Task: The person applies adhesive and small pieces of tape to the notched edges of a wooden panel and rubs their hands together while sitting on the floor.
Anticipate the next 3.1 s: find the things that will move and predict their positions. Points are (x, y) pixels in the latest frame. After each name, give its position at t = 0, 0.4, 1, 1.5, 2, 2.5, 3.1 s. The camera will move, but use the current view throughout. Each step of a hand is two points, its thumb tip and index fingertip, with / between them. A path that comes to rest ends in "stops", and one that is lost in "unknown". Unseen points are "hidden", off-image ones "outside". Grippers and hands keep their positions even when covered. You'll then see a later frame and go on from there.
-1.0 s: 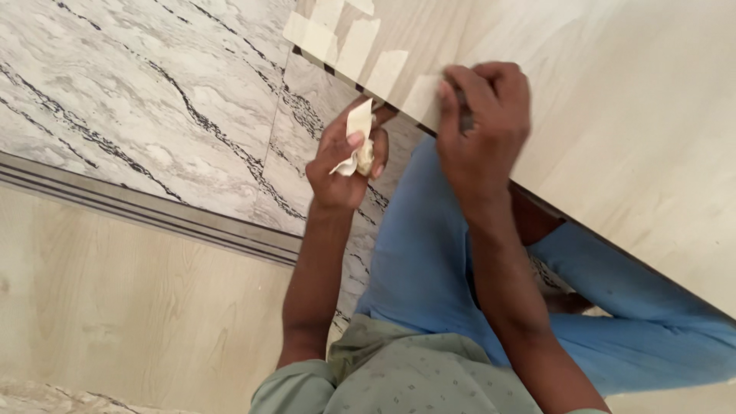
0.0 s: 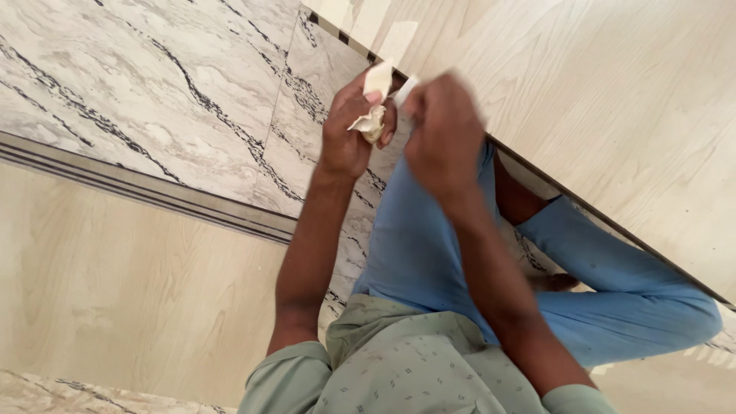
crumpled wad of masking tape: (371, 113) (357, 103) (337, 89) (342, 85) (334, 74) (327, 64) (326, 61)
masking tape strip: (369, 22) (369, 22) (369, 22) (369, 22) (369, 22) (374, 22) (359, 37)
left hand: (380, 90)/(402, 79) (400, 75)/(405, 81) (336, 78)/(360, 46) (344, 68)/(372, 36) (381, 44)/(387, 48) (317, 59)/(344, 6) (315, 42)/(338, 4)
right hand: (417, 92)/(418, 98) (409, 123)/(409, 117) (425, 20)/(420, 20) (396, 36)/(405, 44) (397, 80)/(398, 71) (403, 1)/outside (366, 41)/(374, 48)

